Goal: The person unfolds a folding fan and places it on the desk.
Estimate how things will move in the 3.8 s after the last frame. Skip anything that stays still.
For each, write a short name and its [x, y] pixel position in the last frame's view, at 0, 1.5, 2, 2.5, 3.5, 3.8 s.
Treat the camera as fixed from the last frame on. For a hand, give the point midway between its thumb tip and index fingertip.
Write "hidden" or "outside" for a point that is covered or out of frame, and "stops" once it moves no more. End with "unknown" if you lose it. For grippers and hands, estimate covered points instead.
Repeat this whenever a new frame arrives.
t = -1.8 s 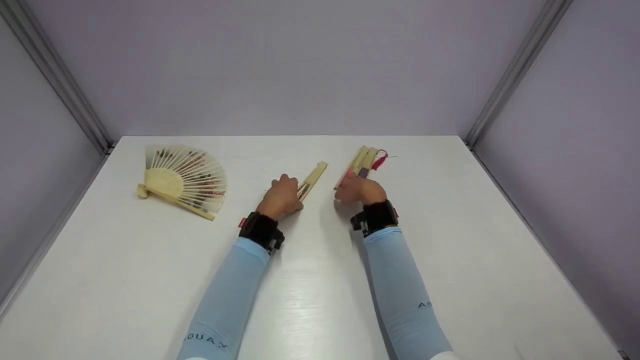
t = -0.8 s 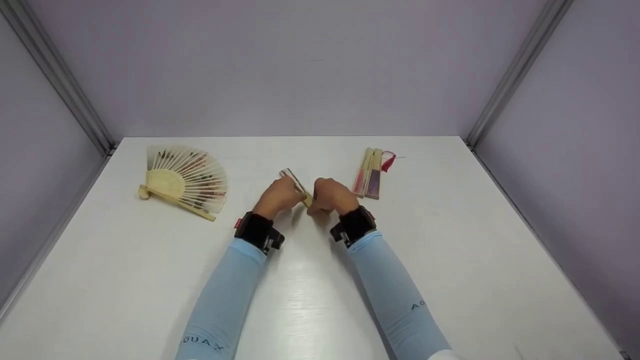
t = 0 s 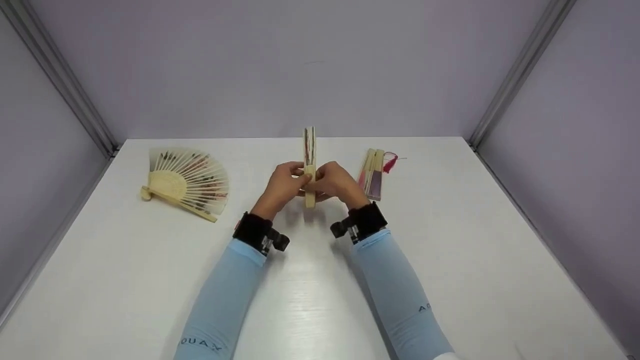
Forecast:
white folding fan with red blossoms: [310, 167] [313, 152] [310, 142] [302, 133] [302, 126] [283, 125]
left hand: [310, 168] [311, 165] [298, 162] [282, 155] [286, 152] [273, 149]
right hand: [309, 187] [319, 167] [327, 162] [327, 154] [325, 151] [324, 167]

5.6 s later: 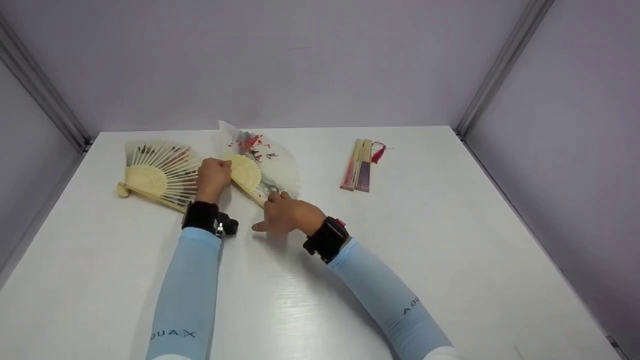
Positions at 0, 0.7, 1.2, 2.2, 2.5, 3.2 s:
left hand: [233, 166] [247, 170] [249, 175] [243, 172] stops

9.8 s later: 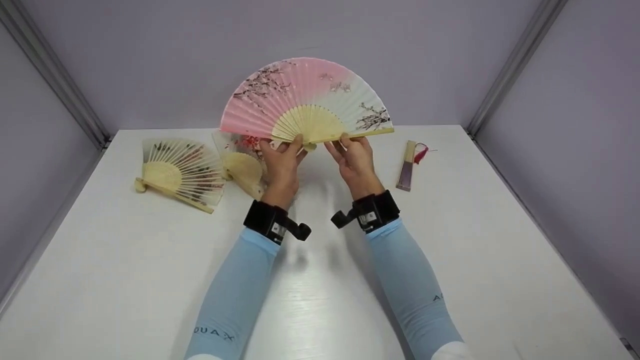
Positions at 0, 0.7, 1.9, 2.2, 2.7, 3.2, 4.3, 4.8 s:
pink folding fan with blossom branches: [308, 102] [302, 97] [310, 114] [319, 122] [332, 140] [340, 151] [340, 157] [340, 157]
left hand: [288, 130] [283, 130] [291, 140] [294, 140] [316, 146] [320, 154] [321, 166] [324, 161]
right hand: [344, 128] [336, 129] [357, 171] [351, 182] [352, 192] [328, 184] [333, 195] [329, 194]

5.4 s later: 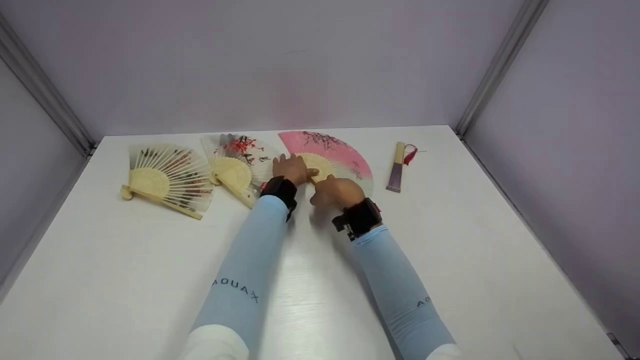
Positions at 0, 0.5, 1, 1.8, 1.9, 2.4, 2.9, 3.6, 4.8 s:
purple folding fan with red tassel: [397, 166] [397, 166] [400, 157] [378, 195] [378, 196] [387, 202] [380, 199] [347, 170] [303, 139]
left hand: [311, 166] [305, 164] [330, 156] [375, 202] [375, 206] [381, 216] [373, 217] [326, 169] [306, 154]
right hand: [324, 204] [321, 199] [373, 166] [381, 196] [382, 197] [390, 198] [384, 200] [348, 175] [306, 141]

